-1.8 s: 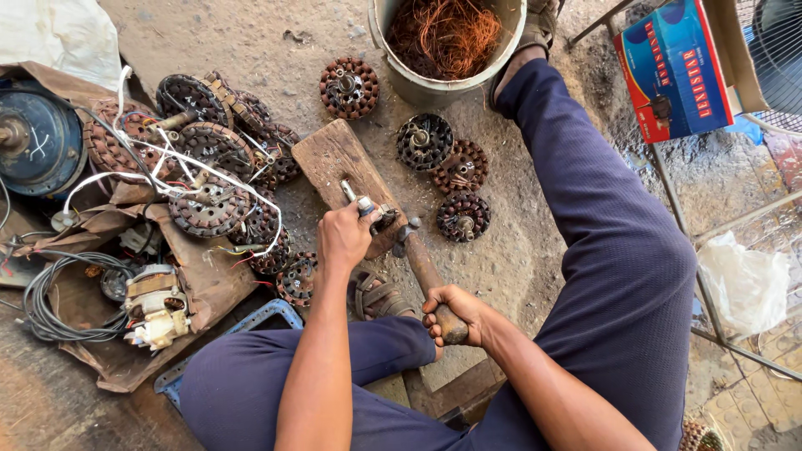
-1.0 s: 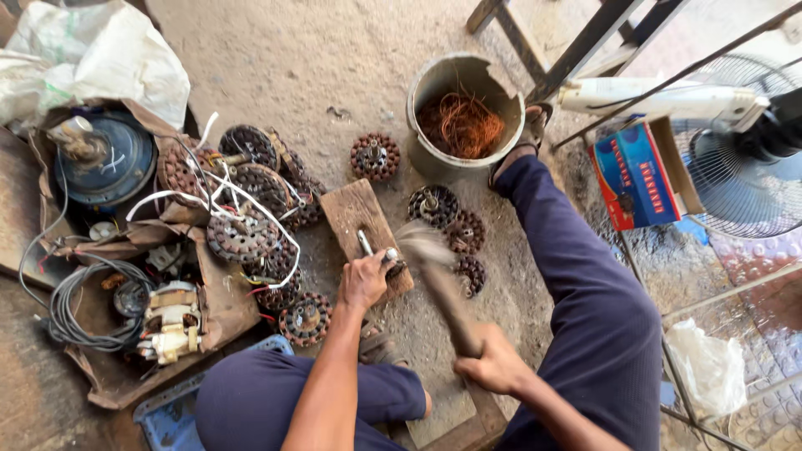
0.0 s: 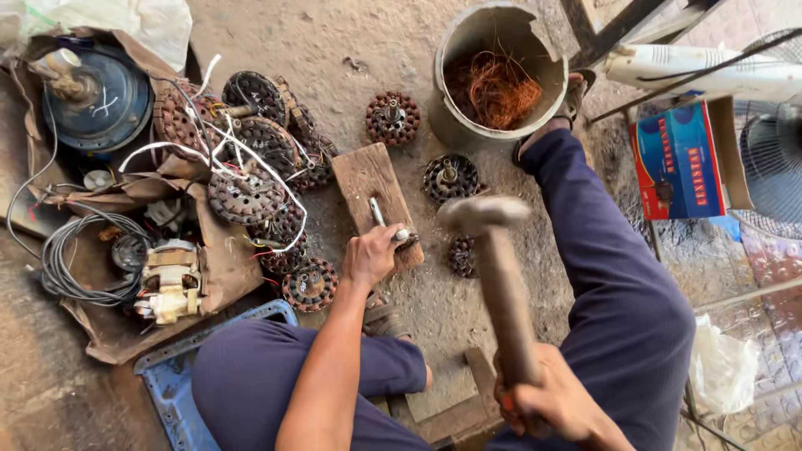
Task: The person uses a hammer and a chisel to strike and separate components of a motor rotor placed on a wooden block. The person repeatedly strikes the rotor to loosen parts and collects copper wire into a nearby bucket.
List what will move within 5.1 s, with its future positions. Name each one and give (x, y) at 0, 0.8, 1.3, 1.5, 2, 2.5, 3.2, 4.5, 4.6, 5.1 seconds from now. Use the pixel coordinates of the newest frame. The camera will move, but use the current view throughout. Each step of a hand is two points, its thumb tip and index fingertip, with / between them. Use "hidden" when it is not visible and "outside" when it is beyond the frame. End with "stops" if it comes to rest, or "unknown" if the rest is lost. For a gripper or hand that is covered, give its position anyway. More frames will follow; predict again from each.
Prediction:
wooden-handled ball-peen hammer: (504, 291) (477, 292) (530, 276) (526, 278) (596, 268) (506, 271) (467, 275) (459, 332) (458, 329) (450, 312)
blue-handled chisel: (399, 237) (374, 212) (391, 232) (384, 232) (400, 227) (406, 226) (404, 232) (367, 209) (374, 215) (412, 192)
round motor rotor with shaft: (402, 242) (402, 242) (402, 242) (402, 242) (402, 242) (402, 242) (402, 242) (402, 242) (397, 239) (456, 219)
left hand: (390, 238)/(399, 224) (391, 221)/(376, 226) (398, 233)/(391, 224) (394, 236)/(389, 229) (394, 232)/(399, 221) (403, 228)/(404, 223) (386, 233)/(405, 220) (384, 219)/(376, 215) (386, 236)/(370, 224) (437, 211)/(415, 204)
right hand: (508, 397)/(507, 387) (480, 356)/(481, 356) (549, 405)/(535, 379) (506, 409)/(514, 403) (563, 399)/(568, 377) (533, 384)/(533, 373) (467, 344)/(471, 341) (452, 369)/(453, 375) (447, 364)/(448, 370) (430, 348)/(431, 354)

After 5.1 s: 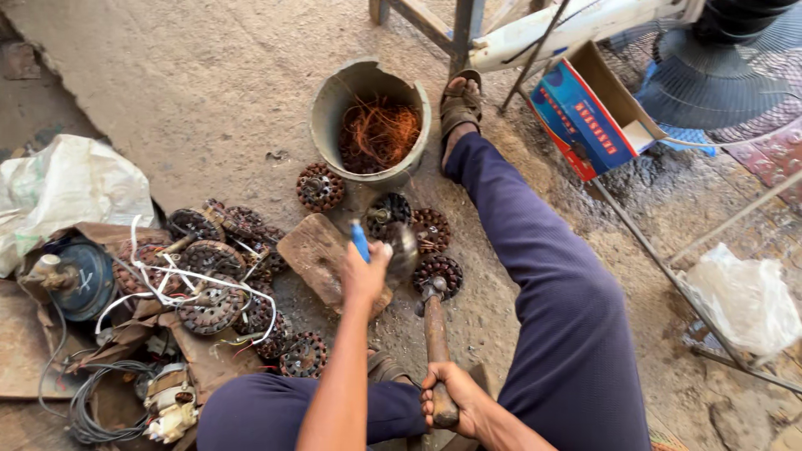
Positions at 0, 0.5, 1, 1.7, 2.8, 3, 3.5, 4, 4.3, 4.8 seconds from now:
wooden-handled ball-peen hammer: (436, 338) (451, 328) (472, 319) (455, 327) (442, 351) (443, 357) (444, 348) stops
blue-handled chisel: (360, 242) (226, 333) (318, 364) (310, 341) (354, 313) (333, 290) (309, 272) (322, 283) (326, 289) (343, 282)
round motor rotor with shaft: (305, 356) (303, 355) (301, 354) (324, 335) (372, 328) (359, 310) (336, 302) stops
left hand: (389, 249)/(369, 250) (238, 324)/(215, 328) (330, 354)/(313, 357) (315, 331)/(313, 338) (360, 314)/(353, 310) (337, 296)/(329, 299) (327, 272)/(324, 271) (326, 278)/(320, 271) (339, 290)/(338, 283) (354, 286)/(352, 280)
right hand: (426, 380)/(429, 386) (449, 362)/(451, 363) (478, 352)/(482, 355) (456, 361)/(460, 364) (435, 391)/(440, 395) (437, 400)/(440, 404) (441, 386)/(445, 390) (442, 379)/(446, 381) stops

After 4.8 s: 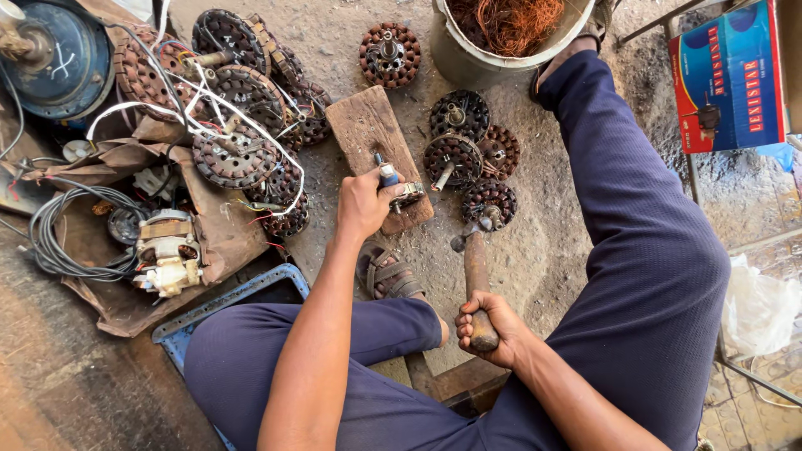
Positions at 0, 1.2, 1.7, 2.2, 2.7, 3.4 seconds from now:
wooden-handled ball-peen hammer: (476, 273) (495, 281) (490, 280) (500, 263) (467, 220) (493, 235)
blue-handled chisel: (388, 177) (371, 166) (391, 170) (387, 171) (398, 178) (419, 171)
left hand: (401, 185)/(398, 178) (390, 174)/(386, 173) (401, 179)/(396, 174) (401, 179)/(397, 173) (398, 186)/(406, 173) (406, 167)/(415, 159)
right hand: (467, 307)/(470, 309) (486, 313)/(492, 321) (492, 332)/(495, 335) (513, 356)/(516, 348) (459, 313)/(468, 307) (505, 315)/(503, 303)

